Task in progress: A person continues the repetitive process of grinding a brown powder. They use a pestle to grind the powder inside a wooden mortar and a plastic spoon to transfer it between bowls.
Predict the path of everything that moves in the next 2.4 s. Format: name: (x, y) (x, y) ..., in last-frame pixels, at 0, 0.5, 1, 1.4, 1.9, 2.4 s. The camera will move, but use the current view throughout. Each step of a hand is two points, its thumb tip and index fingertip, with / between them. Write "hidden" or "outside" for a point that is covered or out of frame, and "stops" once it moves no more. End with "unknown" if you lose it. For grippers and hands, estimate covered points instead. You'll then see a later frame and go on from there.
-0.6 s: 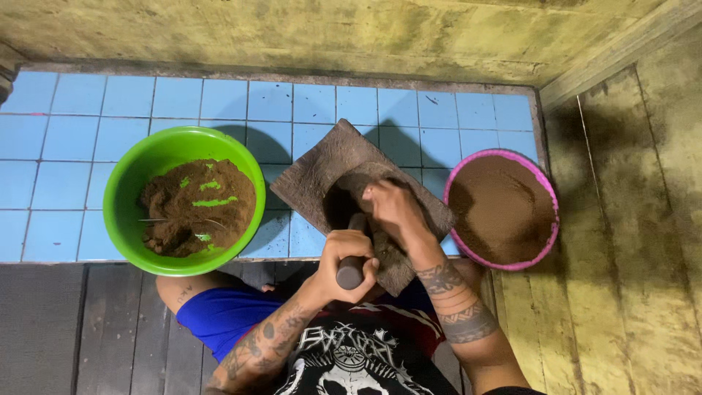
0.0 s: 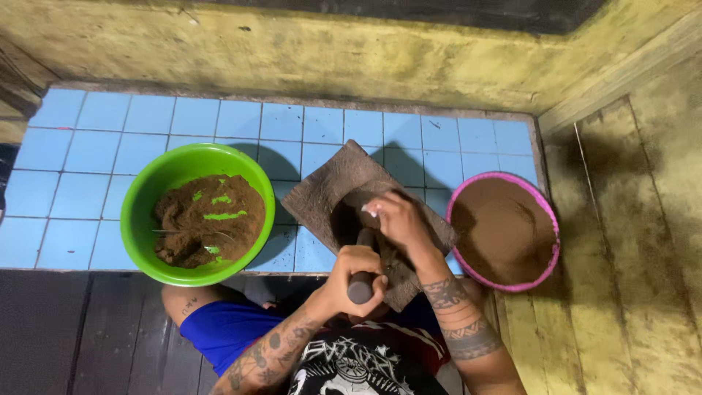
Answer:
dark wooden pestle: (363, 266) (367, 262) (363, 259) (362, 265) (362, 265) (349, 264)
left hand: (383, 281)/(372, 288) (391, 274)/(377, 280) (387, 275)/(372, 281) (389, 279)/(376, 287) (381, 276)/(371, 288) (373, 268)/(364, 279)
right hand: (373, 206)/(371, 212) (375, 205)/(373, 206) (369, 214)/(365, 223) (362, 214)/(365, 225) (373, 202)/(371, 205) (380, 207)/(367, 209)

